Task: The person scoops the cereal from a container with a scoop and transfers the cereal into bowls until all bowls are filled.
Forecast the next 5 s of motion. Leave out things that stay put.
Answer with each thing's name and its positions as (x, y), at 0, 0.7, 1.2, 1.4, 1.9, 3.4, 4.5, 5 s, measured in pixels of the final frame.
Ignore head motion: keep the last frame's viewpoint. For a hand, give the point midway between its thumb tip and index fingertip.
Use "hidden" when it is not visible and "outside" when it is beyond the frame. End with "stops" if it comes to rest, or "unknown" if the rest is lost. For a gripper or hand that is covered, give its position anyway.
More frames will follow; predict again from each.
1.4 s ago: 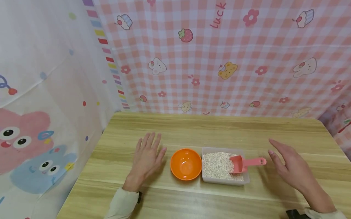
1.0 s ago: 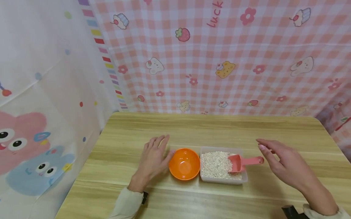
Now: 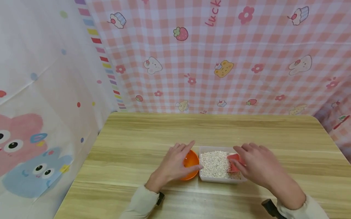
left hand: (196, 152) (203, 156) (204, 158) (204, 158) (204, 158) (204, 158) (180, 159) (181, 160)
right hand: (229, 154) (230, 160) (230, 162) (230, 163) (229, 161) (230, 160) stops

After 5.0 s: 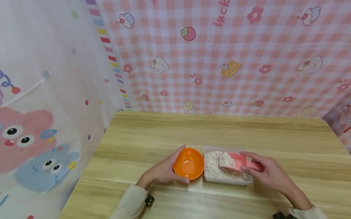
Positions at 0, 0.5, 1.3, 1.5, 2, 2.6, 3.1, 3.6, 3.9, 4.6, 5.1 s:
pink plastic scoop: (241, 162) (240, 160) (235, 154) (231, 152) (220, 151) (210, 152) (207, 153) (204, 154) (202, 154) (210, 152) (226, 152)
right hand: (237, 160) (236, 157) (231, 152) (227, 150) (215, 149) (206, 150) (201, 150) (198, 152) (198, 151) (205, 151) (218, 149)

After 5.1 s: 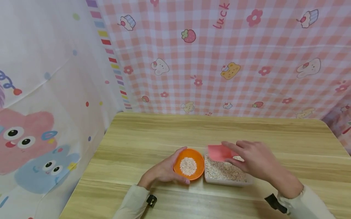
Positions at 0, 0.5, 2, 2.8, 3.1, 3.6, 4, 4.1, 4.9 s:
pink plastic scoop: (226, 153) (235, 158) (237, 165) (234, 166) (232, 166) (228, 166) stops
left hand: (187, 161) (187, 160) (207, 160) stops
right hand: (218, 151) (229, 156) (231, 163) (227, 164) (225, 164) (219, 164) stops

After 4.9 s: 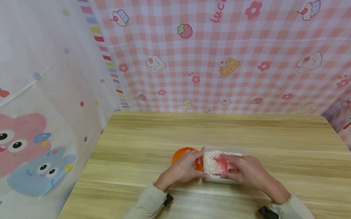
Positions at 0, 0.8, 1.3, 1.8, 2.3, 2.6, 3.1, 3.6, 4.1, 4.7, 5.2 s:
left hand: (206, 159) (206, 158) (206, 159) (206, 158) (197, 154) (189, 153) (183, 154) (183, 157) (184, 159) (185, 159) unknown

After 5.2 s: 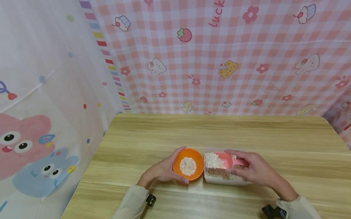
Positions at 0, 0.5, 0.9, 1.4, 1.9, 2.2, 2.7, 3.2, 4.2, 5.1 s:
pink plastic scoop: (228, 161) (223, 157) (218, 155) (215, 155) (212, 155) (210, 155) (209, 155) (209, 155) (206, 156) (217, 152)
right hand: (223, 160) (218, 155) (214, 154) (210, 154) (206, 154) (204, 154) (203, 154) (202, 154) (201, 155) (210, 151)

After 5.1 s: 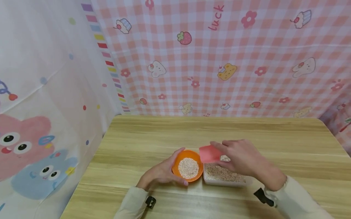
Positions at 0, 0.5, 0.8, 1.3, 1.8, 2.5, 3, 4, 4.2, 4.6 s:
pink plastic scoop: (216, 153) (233, 153) (239, 156) (241, 158) (240, 159) (236, 159) (230, 159) (223, 161) stops
left hand: (185, 161) (184, 157) (189, 152) (201, 159) (205, 160) stops
right hand: (210, 152) (227, 153) (233, 155) (235, 157) (233, 158) (230, 158) (224, 157) (214, 159) stops

